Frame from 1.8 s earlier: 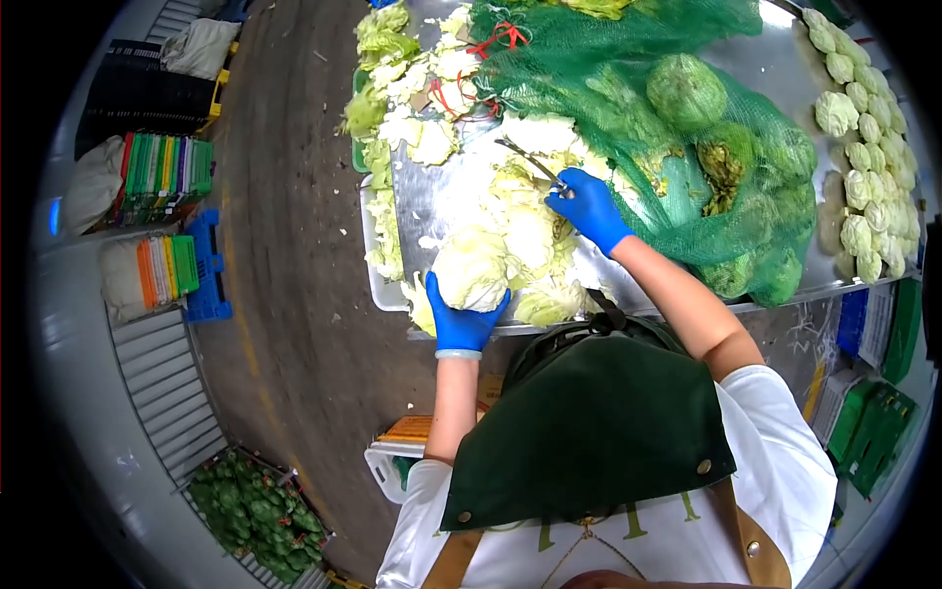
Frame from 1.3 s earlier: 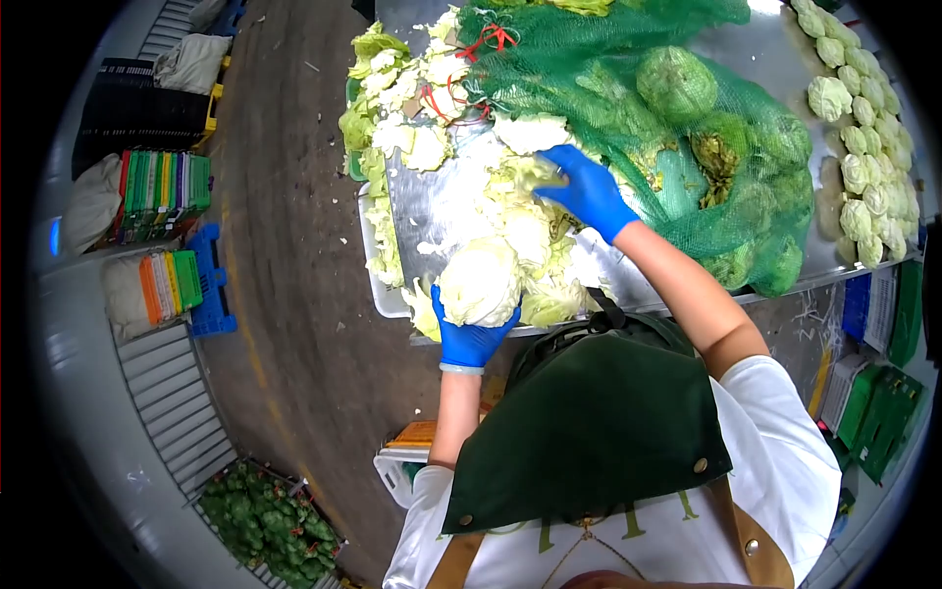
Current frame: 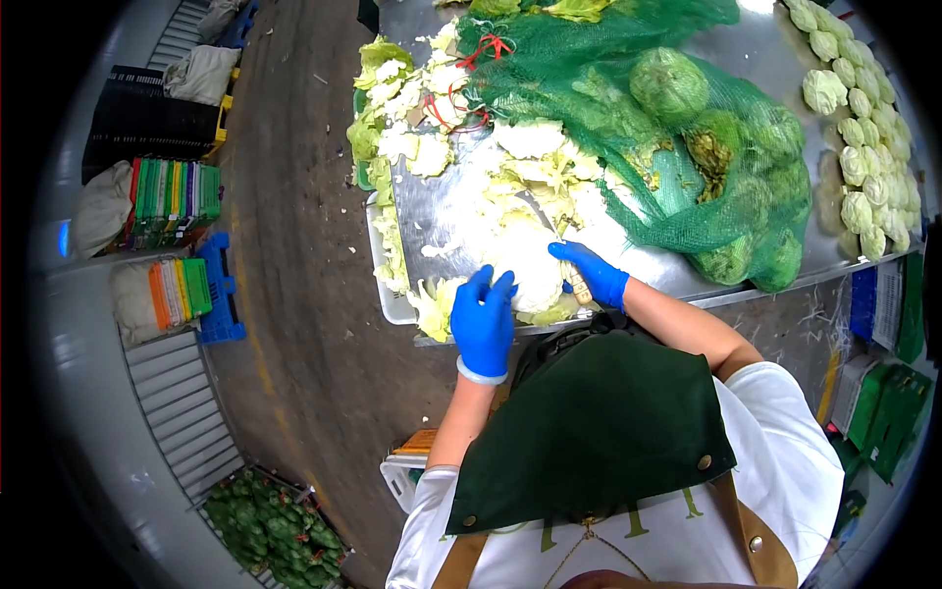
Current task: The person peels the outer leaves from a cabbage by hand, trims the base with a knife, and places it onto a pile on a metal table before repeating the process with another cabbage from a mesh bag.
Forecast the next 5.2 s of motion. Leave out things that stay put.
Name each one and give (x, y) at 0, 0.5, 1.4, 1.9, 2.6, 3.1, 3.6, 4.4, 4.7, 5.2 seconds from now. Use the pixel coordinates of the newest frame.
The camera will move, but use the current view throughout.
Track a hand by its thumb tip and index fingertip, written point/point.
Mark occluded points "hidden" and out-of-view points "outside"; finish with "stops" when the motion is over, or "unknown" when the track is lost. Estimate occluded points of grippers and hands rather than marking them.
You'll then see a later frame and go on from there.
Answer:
curved knife with wooden handle: (553, 236) (561, 219) (594, 249) (705, 110) (814, 249) (866, 186) (864, 150) (742, 212) (727, 223) (703, 226)
pale peeled cabbage: (523, 271) (511, 265) (537, 275) (624, 274) (814, 197) (875, 159) (874, 133) hidden hidden hidden
cabbage with brown-spotted leaves: (711, 141) (711, 141) (711, 141) hidden hidden hidden hidden (714, 235) (710, 235) (655, 206)
left hand: (506, 291)/(506, 272) (477, 274)/(482, 252) (554, 297)/(557, 270) (646, 276)/(649, 245) (812, 228)/(783, 182) (758, 171)/(747, 163) (710, 178)/(699, 173) (718, 273)/(702, 266) (717, 247)/(699, 244) (625, 227)/(626, 211)
right hand: (548, 244)/(530, 256) (554, 242)/(544, 242) (603, 284)/(572, 216) (703, 170)/(703, 116) (832, 210)/(812, 193) (884, 182)/(873, 169) (874, 141)/(868, 130) (741, 234)/(729, 210) (737, 248)/(736, 221) (669, 238)/(656, 196)

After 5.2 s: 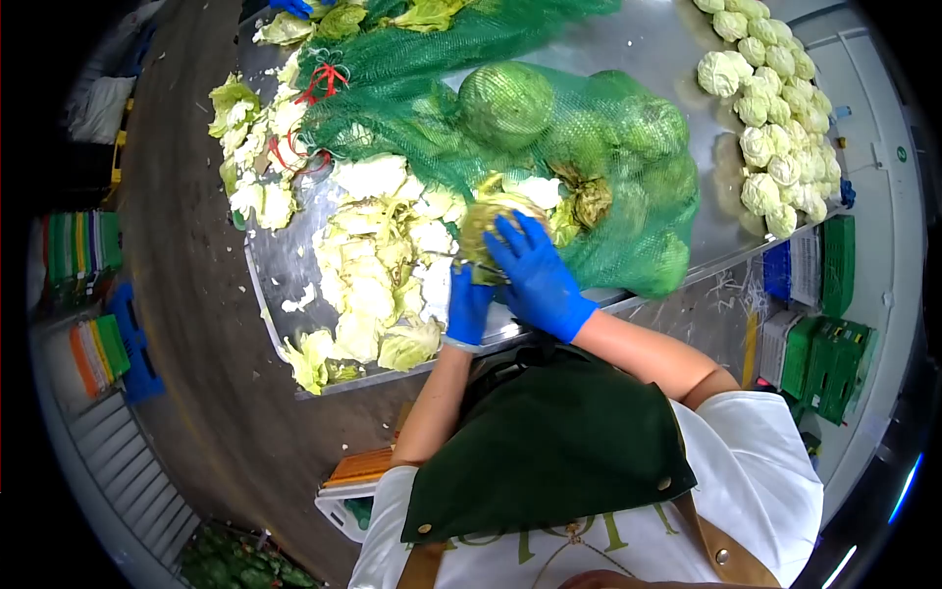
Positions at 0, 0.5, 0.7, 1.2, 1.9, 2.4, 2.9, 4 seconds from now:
curved knife with wooden handle: (562, 248) (524, 261) (521, 261) (459, 258) hidden hidden hidden (409, 249)
cabbage with brown-spotted leaves: (502, 236) (448, 261) (446, 266) (394, 277) (382, 282) (388, 275) (380, 279) (383, 325)
pile of loose cabbage leaves: (375, 268) (302, 272) (293, 273) (300, 251) stops
left hand: (468, 264)/(473, 242) (351, 298)/(340, 274) (366, 284)/(361, 267) (398, 298)/(353, 249) (409, 297)/(353, 257) (403, 289)/(354, 245) (389, 303)/(344, 264) (383, 341)/(344, 309)
right hand: (511, 279)/(488, 237) (517, 292)/(508, 250) (511, 290)/(506, 251) (451, 285)/(436, 243) (424, 295)/(419, 283) (431, 289)/(428, 283) (436, 287)/(436, 283) (417, 250)/(413, 240)

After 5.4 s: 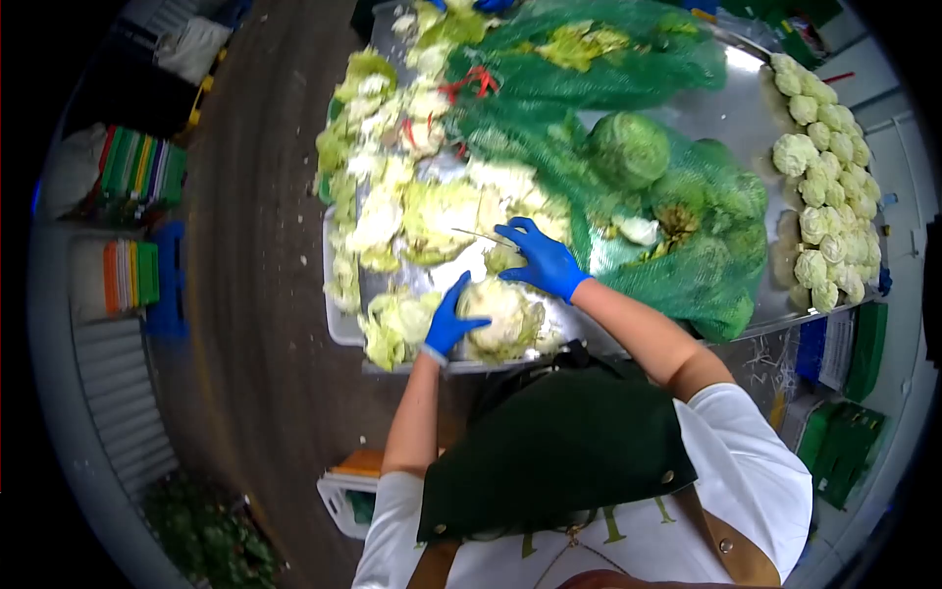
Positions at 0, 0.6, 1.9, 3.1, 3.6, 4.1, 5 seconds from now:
curved knife with wooden handle: (493, 239) hidden (524, 231) (520, 233) (517, 262) (521, 265) (502, 265)
cabbage with brown-spotted leaves: (493, 314) (484, 286) (488, 283) (508, 304) (502, 301) (505, 301) (481, 316)
left hand: (488, 320)/(463, 274) (496, 295)/(438, 279) (506, 292)/(448, 267) (506, 311)/(474, 281) (503, 309)/(478, 275) (464, 288)/(454, 265) (449, 303)/(463, 293)
right hand: (508, 273)/(502, 235) (511, 259)/(508, 247) (533, 245)/(532, 232) (518, 261)/(530, 229) (512, 284)/(517, 269) (517, 287)/(517, 271) (506, 275)/(513, 275)

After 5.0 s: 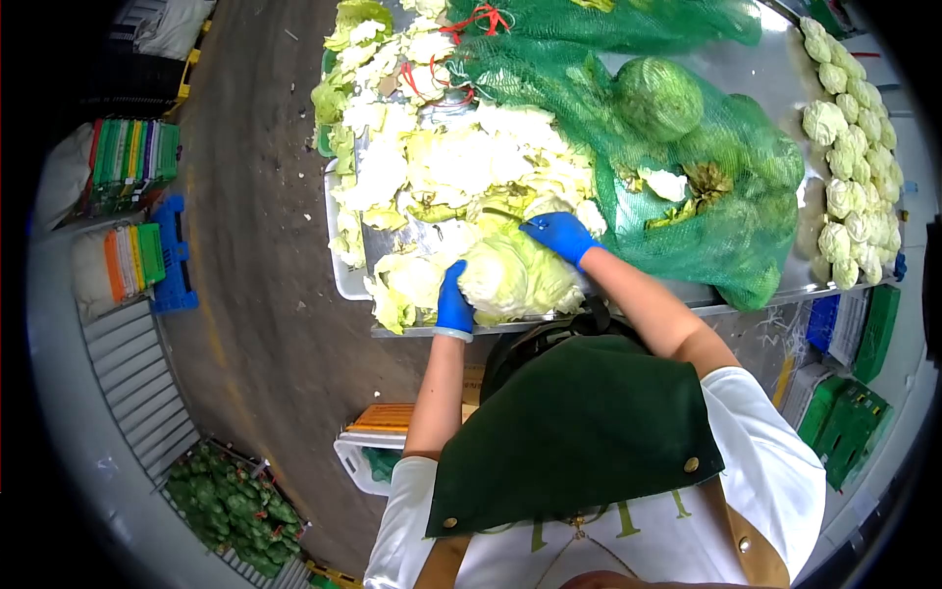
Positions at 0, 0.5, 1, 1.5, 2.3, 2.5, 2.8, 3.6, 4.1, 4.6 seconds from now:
curved knife with wooden handle: (518, 219) (533, 251) (516, 244) (519, 186) (491, 273) (536, 200) (504, 252) (509, 227) (536, 234) (500, 244)
cabbage with brown-spotted leaves: (496, 275) (499, 268) (497, 256) (510, 251) (493, 268) (495, 289) (495, 280) (470, 263) (487, 263) (489, 259)
left hand: (461, 263)/(476, 250) (485, 277)/(474, 261) (519, 263)/(461, 226) (527, 283)/(471, 243) (520, 283)/(471, 253) (509, 301)/(467, 265) (513, 297)/(472, 262) (427, 282)/(482, 255) (511, 289)/(450, 253) (522, 262)/(455, 242)
right hand: (523, 231)/(530, 230) (518, 271)/(525, 241) (541, 261)/(523, 233) (519, 207)/(526, 187) (498, 267)/(497, 231) (521, 219)/(531, 197) (515, 289)/(509, 257) (505, 262)/(494, 218) (526, 250)/(519, 222) (539, 253)/(503, 233)

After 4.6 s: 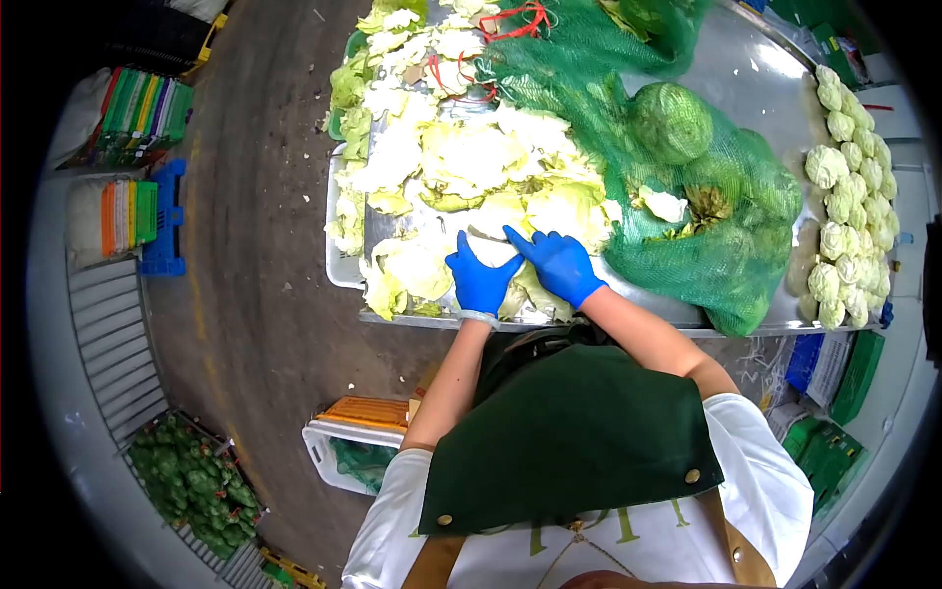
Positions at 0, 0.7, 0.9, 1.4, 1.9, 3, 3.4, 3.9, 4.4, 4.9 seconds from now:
curved knife with wooden handle: (503, 240) (531, 187) (483, 276) (561, 217) (657, 188) (775, 305) (845, 276) (869, 225) (780, 216) (694, 188)
cabbage with brown-spotted leaves: (490, 253) (466, 257) (469, 254) (499, 268) (509, 309) (784, 250) (861, 254) (862, 216) hidden hidden
large green cabbage: (670, 124) (670, 124) (670, 124) (670, 124) (670, 124) (670, 124) (670, 124) (681, 121) (664, 152) (635, 188)
pile of loose cabbage leaves: (478, 166) (478, 166) (478, 166) (478, 166) (478, 166) (478, 166) (478, 166) (478, 166) (478, 166) (485, 210)
left hand: (523, 260)/(459, 233) (482, 292)/(432, 245) (471, 282)/(446, 241) (463, 274)/(475, 244) (493, 331)/(492, 251) (791, 265)/(767, 217) (730, 229)/(721, 220) (715, 150)/(713, 132) (689, 187)/(702, 161) (573, 274)/(583, 250)
right hand: (540, 254)/(508, 229) (527, 231)/(536, 194) (513, 280)/(501, 250) (537, 283)/(530, 228) (596, 243)/(613, 212) (801, 270)/(786, 255) (867, 272)/(862, 257) (865, 215)/(864, 202) (766, 235)/(758, 214) (680, 211)/(682, 182)

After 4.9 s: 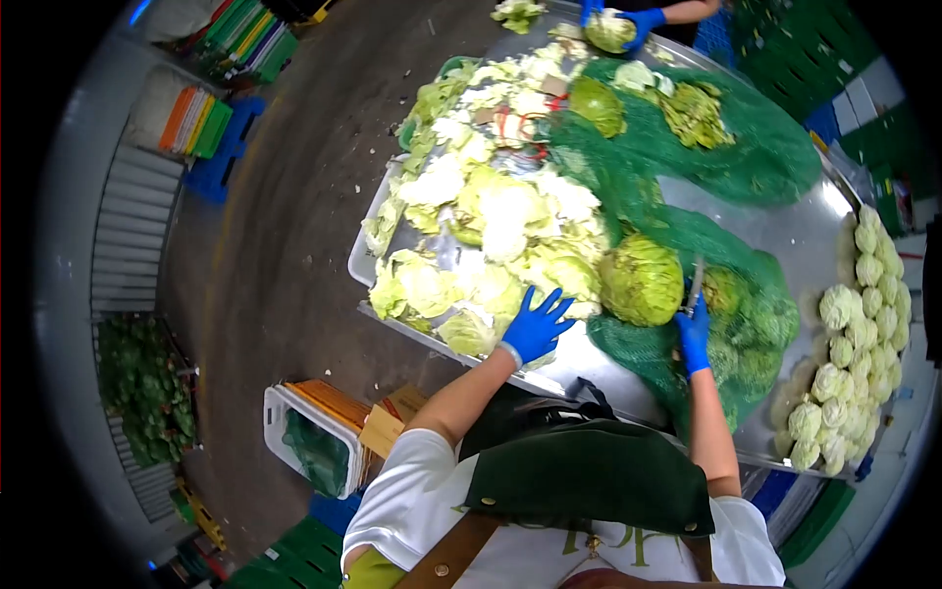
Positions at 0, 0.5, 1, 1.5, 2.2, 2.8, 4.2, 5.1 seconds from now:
curved knife with wooden handle: (693, 294) (601, 276) (607, 303) (573, 292) (547, 295) hidden (542, 278) (524, 257)
large green cabbage: (640, 281) (567, 285) (554, 303) (511, 283) (524, 285) (530, 278) (477, 283) (498, 308)
pile of loose cabbage leaves: (500, 258) (436, 224) (426, 187) (449, 176) stops
left hand: (556, 340)/(572, 321) (451, 287)/(459, 274) (409, 252)/(414, 245) (504, 309)/(480, 247) (536, 316)/(521, 244) (537, 305)/(530, 234) (478, 281)/(439, 253) (484, 310)/(468, 267)
right hand: (673, 312)/(684, 286) (594, 312)/(593, 280) (592, 329)/(599, 293) (556, 318)/(558, 285) (547, 324)/(553, 308) (555, 325)/(558, 318) (538, 300)/(549, 297) (529, 268)/(536, 262)

